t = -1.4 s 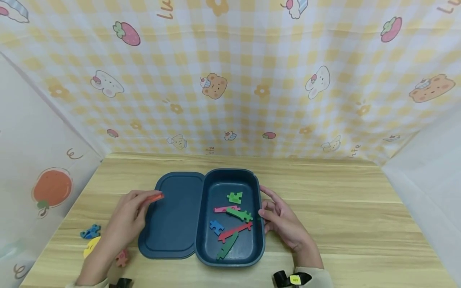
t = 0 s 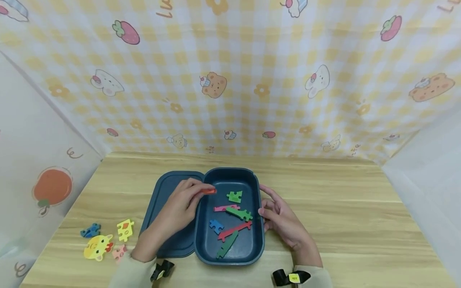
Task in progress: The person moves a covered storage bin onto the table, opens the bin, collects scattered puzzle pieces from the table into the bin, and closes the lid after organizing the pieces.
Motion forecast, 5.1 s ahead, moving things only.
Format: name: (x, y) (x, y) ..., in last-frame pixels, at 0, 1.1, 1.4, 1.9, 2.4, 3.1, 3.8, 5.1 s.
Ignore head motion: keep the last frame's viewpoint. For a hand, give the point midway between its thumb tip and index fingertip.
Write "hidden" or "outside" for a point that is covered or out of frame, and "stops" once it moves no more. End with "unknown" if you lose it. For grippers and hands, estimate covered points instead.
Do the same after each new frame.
orange puzzle piece: (208, 191) (227, 201) (227, 201) (224, 199) stops
left hand: (205, 193) (222, 202) (222, 202) (214, 200) (179, 202) (132, 208) (131, 218) (128, 220)

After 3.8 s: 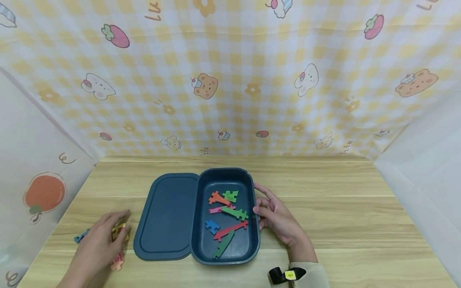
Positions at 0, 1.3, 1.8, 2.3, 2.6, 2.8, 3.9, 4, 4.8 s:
small yellow puzzle piece: (120, 232) (118, 228) (119, 227) (119, 227) (120, 225) (120, 223) (128, 215) (128, 215) (144, 205)
left hand: (126, 221) (123, 224) (123, 225) (123, 224) (123, 223) (122, 221) (128, 215) (130, 214) (147, 202)

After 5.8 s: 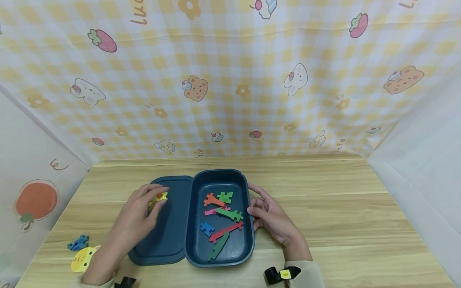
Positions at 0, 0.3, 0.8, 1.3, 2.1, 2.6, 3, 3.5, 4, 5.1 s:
small yellow puzzle piece: (159, 198) (166, 197) (183, 195) (198, 197) (207, 206) stops
left hand: (163, 197) (171, 195) (189, 192) (203, 195) (214, 204) (208, 207) (188, 209) (147, 221) (125, 236) (117, 247)

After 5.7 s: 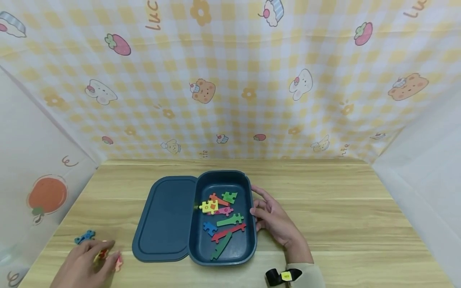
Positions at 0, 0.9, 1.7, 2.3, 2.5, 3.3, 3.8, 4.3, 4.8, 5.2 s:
light pink puzzle piece: (118, 262) (114, 256) (114, 256) (116, 251) (117, 249) (126, 231) (147, 222) (159, 214) (169, 207) (177, 205)
left hand: (114, 251) (116, 256) (115, 258) (117, 255) (117, 252) (126, 233) (147, 224) (160, 214) (172, 208) (179, 206)

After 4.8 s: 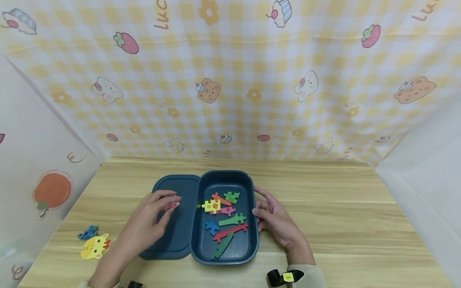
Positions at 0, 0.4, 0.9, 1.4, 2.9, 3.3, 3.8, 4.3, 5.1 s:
light pink puzzle piece: (172, 206) (180, 204) (185, 202) (191, 203) (217, 206) (216, 218) stops
left hand: (175, 207) (182, 205) (187, 202) (194, 202) (219, 207) (217, 205) (195, 206) (151, 213) (110, 234)

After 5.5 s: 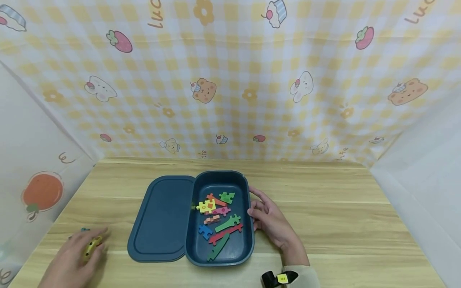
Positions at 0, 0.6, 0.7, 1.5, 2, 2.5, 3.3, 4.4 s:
yellow giraffe head puzzle piece: (92, 246) (91, 250) (90, 250) (92, 251) (89, 251) (96, 245) (121, 228) (162, 206)
left hand: (102, 239) (97, 247) (96, 246) (98, 249) (100, 246) (106, 241) (129, 224) (167, 204)

